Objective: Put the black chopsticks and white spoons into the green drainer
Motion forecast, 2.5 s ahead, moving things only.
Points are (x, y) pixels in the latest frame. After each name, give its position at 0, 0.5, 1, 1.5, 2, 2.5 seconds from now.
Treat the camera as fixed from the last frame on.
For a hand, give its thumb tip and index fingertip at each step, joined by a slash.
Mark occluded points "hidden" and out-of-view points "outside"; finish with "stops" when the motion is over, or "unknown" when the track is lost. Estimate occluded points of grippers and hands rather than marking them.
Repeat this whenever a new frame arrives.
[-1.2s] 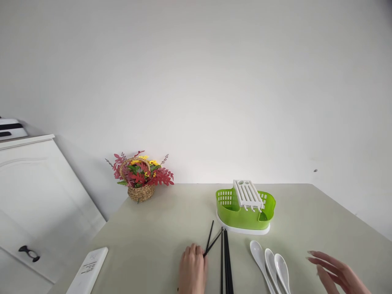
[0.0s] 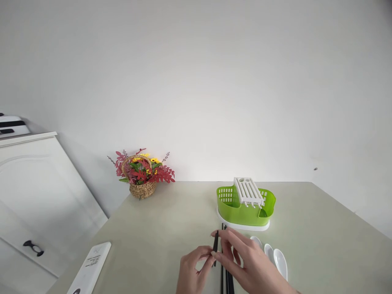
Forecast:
pair of black chopsticks: (216, 246) (214, 244) (219, 238) (233, 174) (230, 188) (227, 187)
right hand: (216, 252)/(213, 243) (216, 235)/(216, 243) (225, 213)/(224, 222) (242, 151)/(244, 159) (227, 169)/(231, 172) (216, 185)/(213, 173)

